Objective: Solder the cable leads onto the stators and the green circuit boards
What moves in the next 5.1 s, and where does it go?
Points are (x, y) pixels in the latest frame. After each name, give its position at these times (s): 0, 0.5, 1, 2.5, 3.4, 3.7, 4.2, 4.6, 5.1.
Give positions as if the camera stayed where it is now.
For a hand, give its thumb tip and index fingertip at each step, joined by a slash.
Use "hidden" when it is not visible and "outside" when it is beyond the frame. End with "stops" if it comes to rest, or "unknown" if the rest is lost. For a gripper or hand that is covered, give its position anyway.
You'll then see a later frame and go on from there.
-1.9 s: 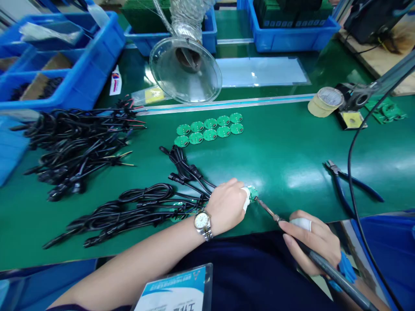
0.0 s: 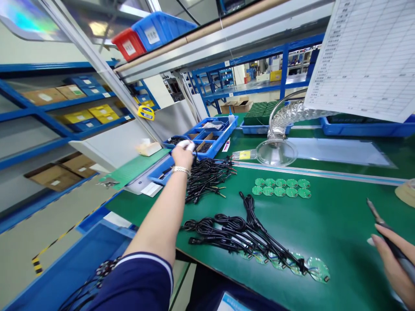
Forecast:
soldering iron: hidden (411, 279) (372, 289) outside outside outside outside outside outside
coiled black cable: (192, 156) (268, 195) (277, 214) (272, 214) stops
left hand: (195, 145)/(196, 145) (306, 210)/(306, 215) (326, 264)/(327, 263) (320, 265)/(316, 269) (320, 266)/(316, 270) (321, 266)/(316, 268) (320, 268)/(316, 274) stops

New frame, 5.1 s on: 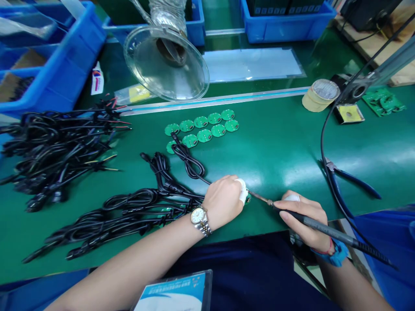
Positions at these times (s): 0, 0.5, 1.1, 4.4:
soldering iron: (308, 221) (312, 213) (322, 210) (344, 163)
right hand: (284, 213)/(276, 206) (290, 206)/(286, 199) (303, 204)/(299, 196) (323, 150)/(334, 136)

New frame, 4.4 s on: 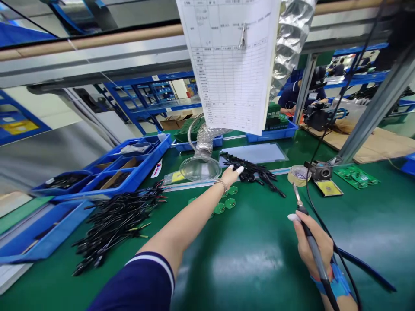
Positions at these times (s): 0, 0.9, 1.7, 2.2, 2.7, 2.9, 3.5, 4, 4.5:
soldering iron: (310, 238) (242, 261) (251, 266) (229, 271) (204, 281) (201, 283) (215, 288) (213, 300) (210, 304)
strip of five round green circuit boards: (219, 207) (209, 267) (219, 261) (215, 263) (223, 259) stops
short black cable with connector: hidden hidden (133, 260) (135, 279) (151, 289) (149, 289) (156, 273) stops
right hand: (295, 225)/(295, 214) (233, 276)/(231, 256) (244, 268)/(239, 253) (224, 275)/(217, 262) (193, 285)/(189, 270) (190, 283)/(187, 269) (208, 283)/(200, 273) (205, 292)/(196, 284) (203, 292)/(194, 284)

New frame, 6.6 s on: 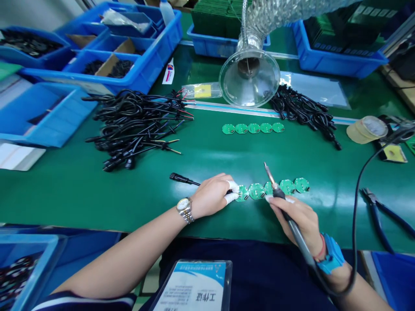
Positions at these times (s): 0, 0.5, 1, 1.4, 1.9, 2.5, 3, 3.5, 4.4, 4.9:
soldering iron: (289, 218) (281, 248) (281, 248) (287, 251) (296, 222) (291, 242) (290, 242) (301, 249) (312, 207) (317, 189)
short black cable with connector: (201, 185) (202, 184) (202, 184) (202, 184) (202, 186) (200, 188) (201, 187) (200, 187) (203, 194) (185, 202)
left hand: (237, 195)/(235, 196) (237, 193)/(235, 196) (237, 194)/(235, 195) (237, 193)/(235, 196) (235, 197)/(233, 199) (236, 198)/(232, 203) (235, 198)/(232, 203) (235, 198)/(232, 203) (236, 207)/(232, 211) (170, 119)/(176, 122)
right hand: (274, 210)/(269, 200) (262, 229)/(255, 218) (262, 229)/(255, 217) (267, 230)/(260, 219) (279, 213)/(274, 203) (269, 230)/(261, 221) (268, 228)/(262, 220) (281, 234)/(274, 227) unknown

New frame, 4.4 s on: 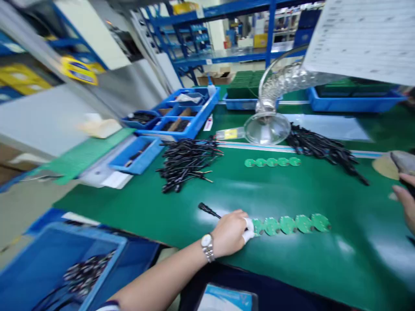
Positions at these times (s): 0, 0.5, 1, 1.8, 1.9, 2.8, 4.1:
soldering iron: (327, 242) (331, 224) (328, 221) (289, 228) (287, 228) (288, 233) (310, 242)
short black cable with connector: (224, 219) (210, 226) stops
coiled black cable: hidden (196, 157) (159, 137) (207, 208) (207, 209) (213, 211) (207, 212)
left hand: (252, 235)/(249, 240) (205, 157)/(208, 159) (174, 131)/(173, 127) (244, 216)/(252, 215) (249, 223)/(257, 214) (263, 229)/(266, 229) (251, 225)/(252, 228)

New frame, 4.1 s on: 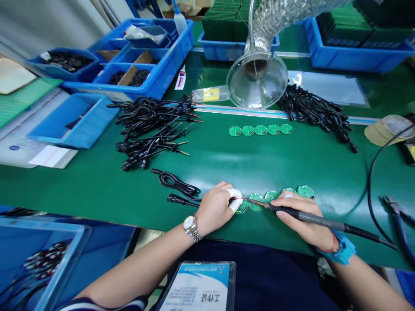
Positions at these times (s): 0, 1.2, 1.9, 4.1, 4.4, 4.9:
soldering iron: (303, 216) (303, 213) (304, 214) (334, 192) (322, 200) (322, 199)
left hand: (240, 200)/(240, 202) (238, 199)/(240, 202) (241, 201)/(238, 208) (192, 178)/(190, 176) (181, 154)/(185, 151) (154, 144)/(156, 136)
right hand: (279, 213)/(272, 206) (283, 212)/(276, 205) (281, 212)/(274, 206) (319, 199)/(323, 178) (304, 206)/(308, 185) (303, 207)/(308, 185)

